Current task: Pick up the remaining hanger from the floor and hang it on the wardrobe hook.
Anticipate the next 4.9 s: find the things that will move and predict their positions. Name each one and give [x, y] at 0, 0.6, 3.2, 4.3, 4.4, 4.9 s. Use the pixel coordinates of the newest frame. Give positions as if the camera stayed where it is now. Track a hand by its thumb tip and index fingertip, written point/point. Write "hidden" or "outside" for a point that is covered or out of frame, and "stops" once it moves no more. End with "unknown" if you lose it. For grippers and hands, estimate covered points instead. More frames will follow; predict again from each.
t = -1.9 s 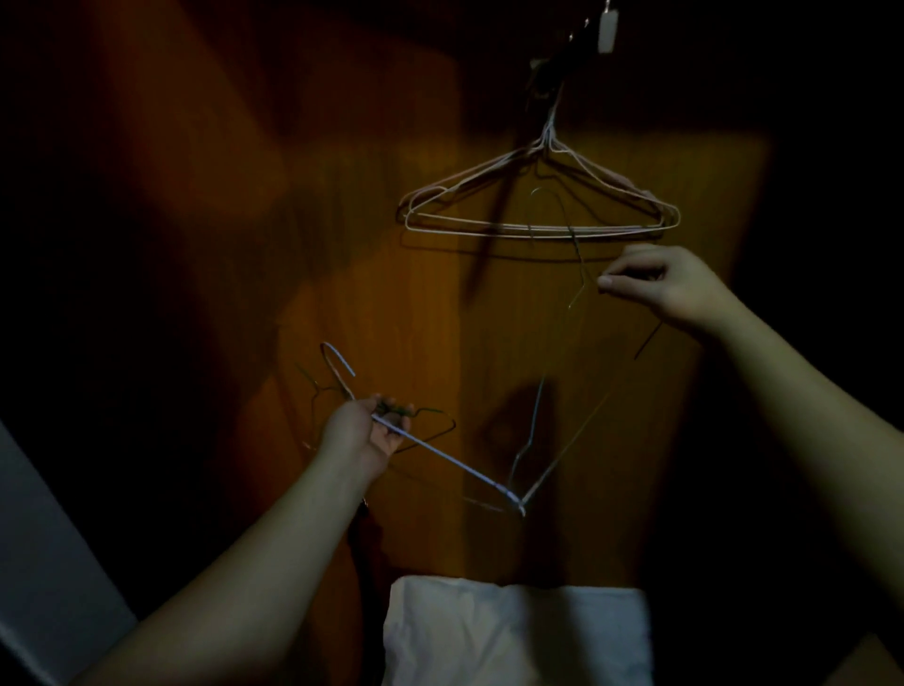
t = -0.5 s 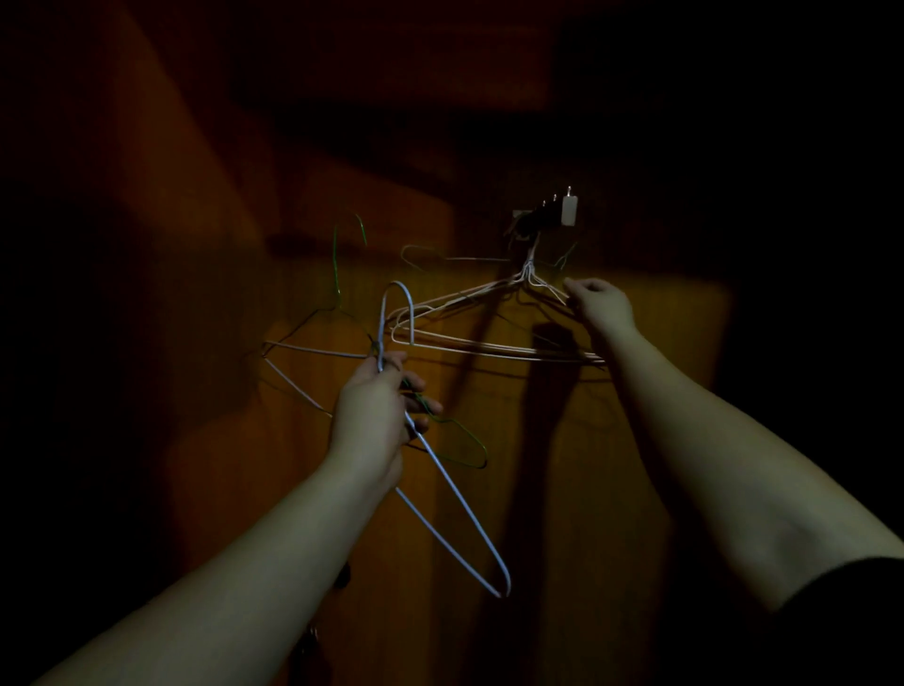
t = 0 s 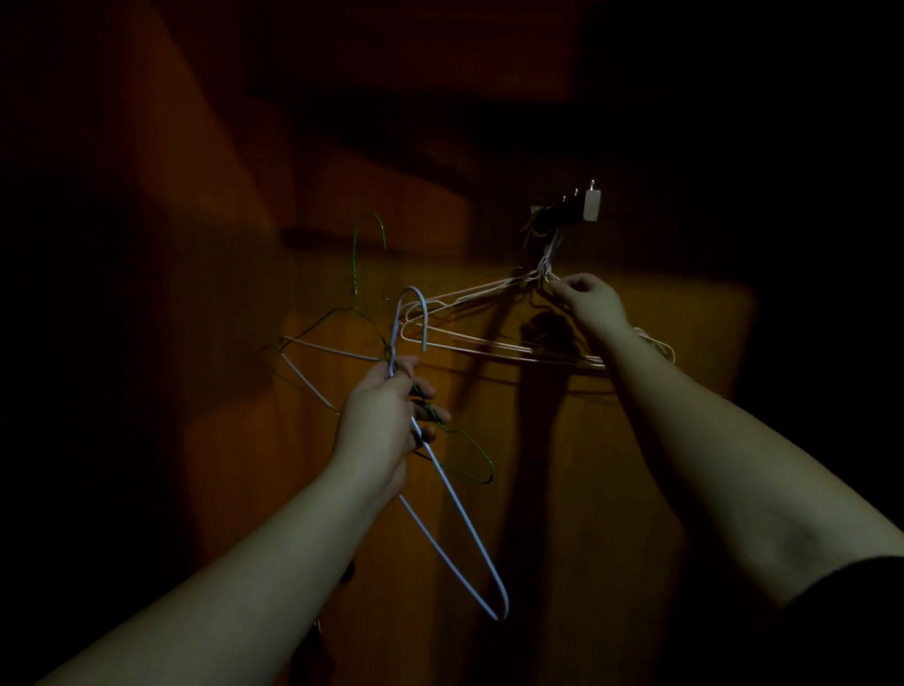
green wire hanger: [370, 382] [385, 387] [521, 513] [532, 441] [538, 438] [566, 367]
lavender wire hanger: [410, 446] [416, 452] [393, 609] [357, 593] [356, 583] [357, 537]
left hand: [405, 361]/[425, 356] [413, 368]/[432, 364] [378, 543]/[391, 538] [366, 517]/[380, 521] [362, 506]/[373, 510] [374, 461]/[386, 467]
right hand: [554, 283]/[555, 287] [552, 292]/[558, 297] [539, 424]/[528, 450] [565, 360]/[558, 402] [575, 361]/[562, 405] [591, 312]/[582, 321]

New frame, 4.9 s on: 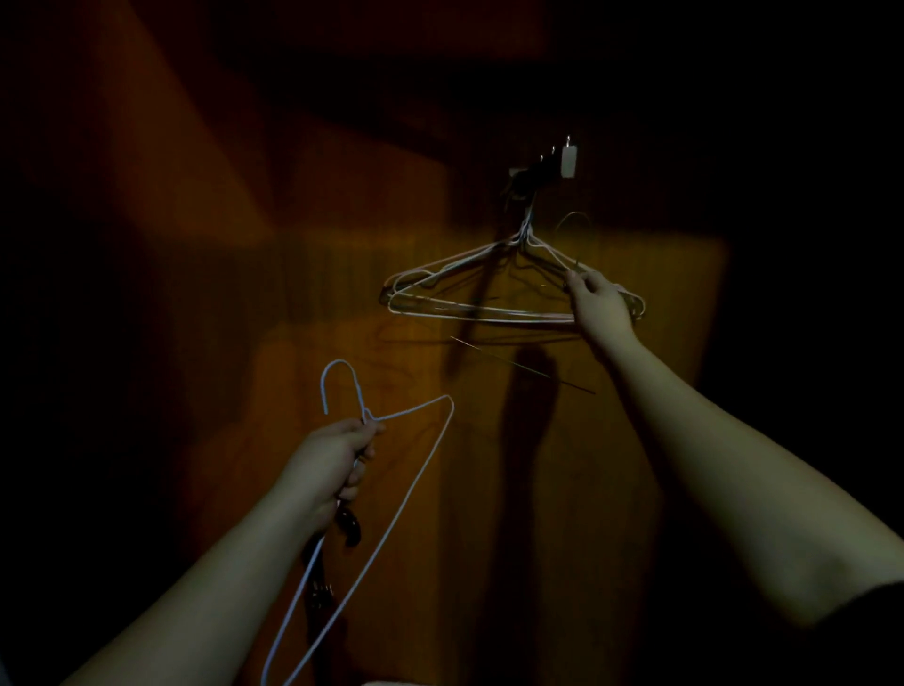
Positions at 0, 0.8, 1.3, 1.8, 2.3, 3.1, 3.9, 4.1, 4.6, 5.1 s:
green wire hanger: [551, 325] [521, 279] stops
lavender wire hanger: [364, 495] [403, 452] [412, 457] [420, 465] [423, 464] [437, 467] [562, 300] [564, 264] [548, 251] [524, 260]
left hand: [374, 425]/[386, 430] [413, 382]/[426, 390] [417, 392]/[432, 398] [426, 401]/[438, 407] [423, 401]/[436, 408] [449, 411]/[461, 424] [420, 281]/[424, 274] [423, 238]/[424, 238] [428, 225]/[429, 231] [413, 239]/[412, 244]
right hand: [572, 271]/[564, 281] [531, 221]/[520, 234] [528, 229]/[528, 240] [529, 232]/[549, 244] [529, 232]/[550, 244] [488, 428]/[484, 423] [647, 280]/[636, 284] [647, 239]/[633, 249] [604, 231]/[598, 239] [574, 240]/[568, 247]

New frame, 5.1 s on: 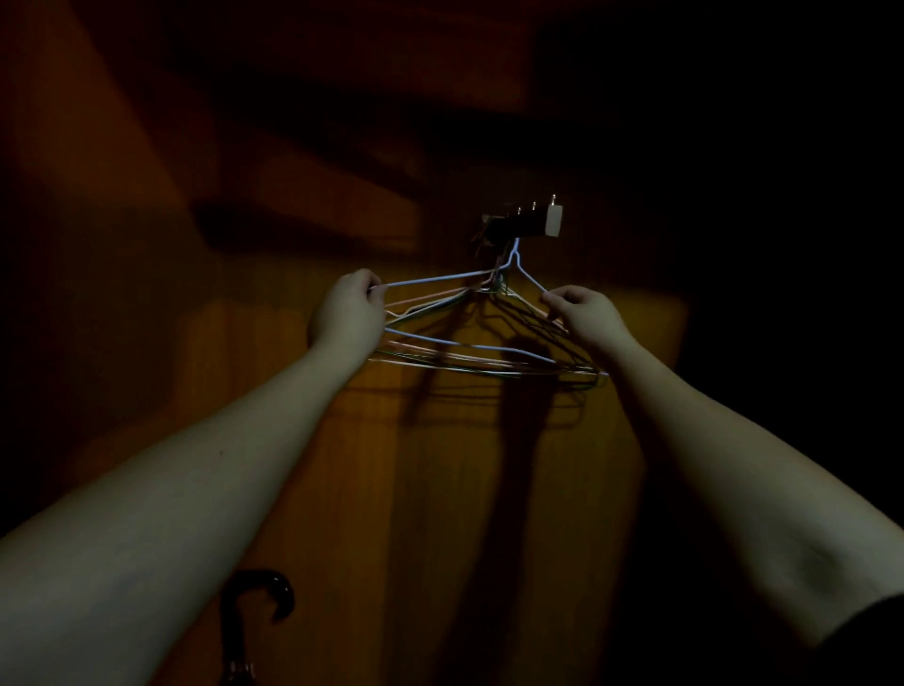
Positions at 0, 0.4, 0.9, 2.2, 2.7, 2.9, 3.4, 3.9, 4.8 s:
lavender wire hanger: [497, 311] [489, 328] [488, 331] [495, 326] [497, 324] [498, 325] [507, 342] [512, 384] hidden
left hand: [379, 279]/[378, 284] [374, 306]/[368, 306] [380, 312]/[370, 318] [412, 312]/[402, 305] [417, 305]/[406, 308] [415, 304]/[405, 310] [403, 328]/[394, 322] outside outside
right hand: [547, 292]/[540, 298] [540, 304]/[541, 314] [536, 301]/[545, 304] [546, 325]/[556, 306] [553, 311]/[555, 319] [554, 309]/[555, 315] [597, 342]/[613, 327] outside unknown

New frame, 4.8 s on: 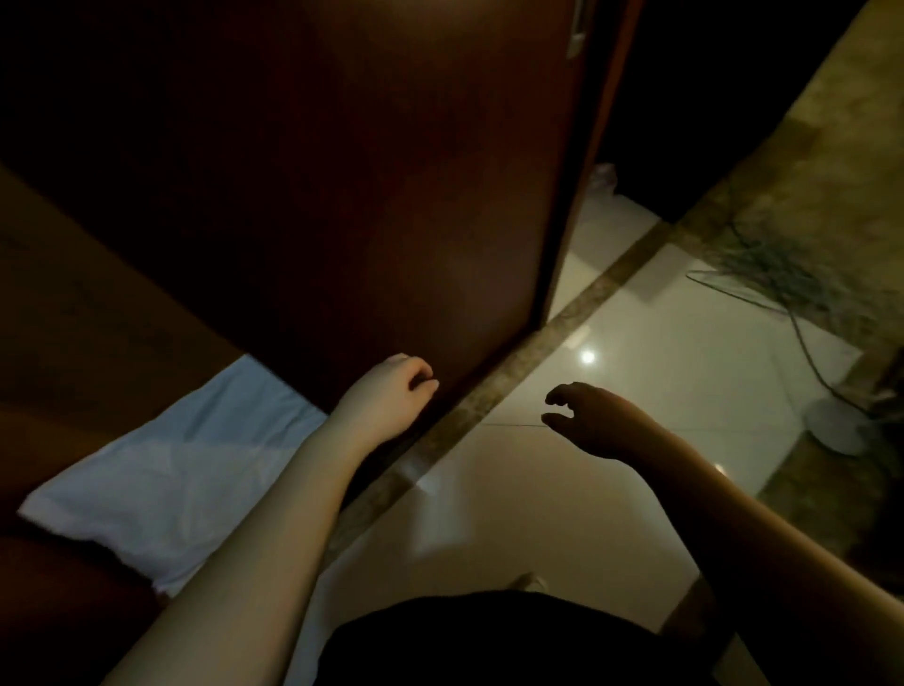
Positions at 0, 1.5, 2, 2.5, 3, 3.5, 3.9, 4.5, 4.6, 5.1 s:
bunch of white and green hangers: hidden [834, 299] [834, 299] [834, 299] [834, 299] [834, 299] [846, 291] [873, 266] [869, 263] [871, 256]
light blue wire hanger: hidden hidden hidden [838, 292] [838, 292] [838, 292] [838, 292] [856, 269] [859, 265] [876, 244]
left hand: [436, 373]/[433, 362] [815, 155]/[804, 164] [857, 149]/[847, 159] [827, 196]/[819, 202] [813, 253]/[806, 256] [825, 265]/[814, 269] [831, 258]/[829, 263] [865, 246]/[862, 252] [866, 245]/[858, 251] [889, 220]/[875, 228]
right hand: [543, 413]/[547, 397] outside outside [891, 251]/[887, 260] [852, 308]/[868, 320] [846, 322]/[856, 331] [861, 316]/[859, 315] [898, 254]/[898, 247] [893, 246]/[891, 245] [887, 243]/[884, 241]

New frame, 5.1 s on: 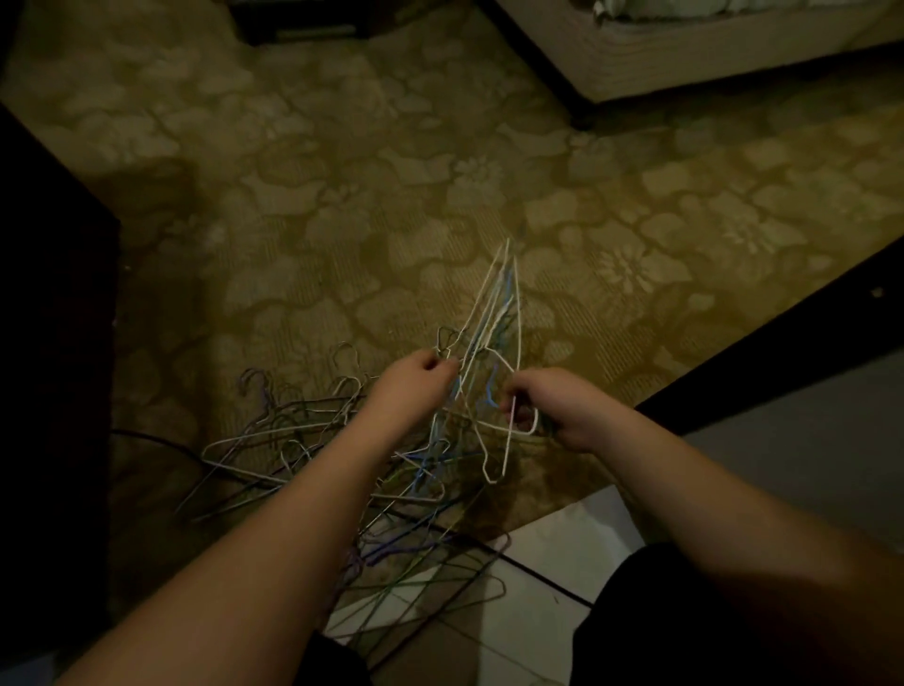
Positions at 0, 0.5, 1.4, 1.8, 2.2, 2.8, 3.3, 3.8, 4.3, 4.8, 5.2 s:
bunch of white and green hangers: [477, 361] [428, 380] [368, 351] [380, 333] [368, 355] [305, 357] [312, 352] [278, 306] [236, 263] outside hidden
light blue wire hanger: [473, 368] [428, 407] [446, 403] [431, 373] [427, 390] [422, 411] [500, 384] [541, 274] [567, 199] hidden hidden
left hand: [456, 352]/[449, 373] [425, 359]/[411, 391] [339, 341]/[343, 352] [391, 332]/[387, 332] [372, 346]/[387, 352] [318, 355]/[315, 361] [318, 318]/[305, 340] [276, 276]/[297, 274] [219, 253]/[237, 244] unknown
right hand: [505, 393]/[501, 404] [463, 414]/[468, 423] [521, 368]/[507, 374] [488, 353]/[482, 373] [408, 383]/[395, 400] [453, 373]/[457, 385] [554, 283]/[538, 292] [584, 188]/[569, 194] outside unknown

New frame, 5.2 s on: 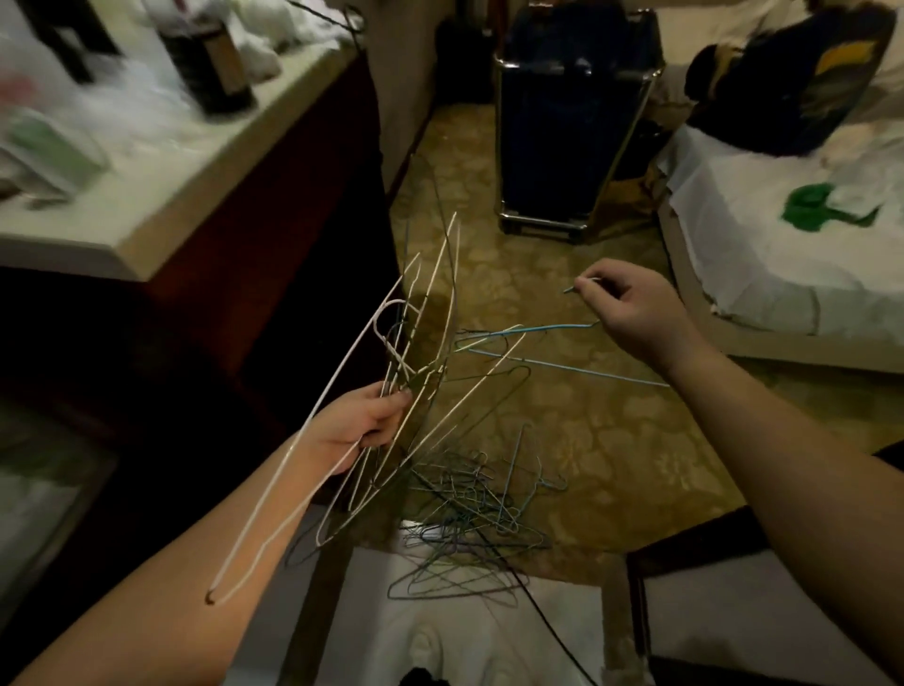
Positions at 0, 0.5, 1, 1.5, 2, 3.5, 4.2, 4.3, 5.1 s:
bunch of white and green hangers: [388, 403] [297, 495] outside hidden hidden hidden hidden hidden hidden
light blue wire hanger: [582, 348] [555, 333] [446, 451] outside hidden hidden hidden hidden hidden
left hand: [409, 398]/[410, 406] [312, 491]/[318, 505] outside unknown
right hand: [577, 285]/[574, 298] [501, 290]/[522, 299] [392, 319]/[414, 340] unknown

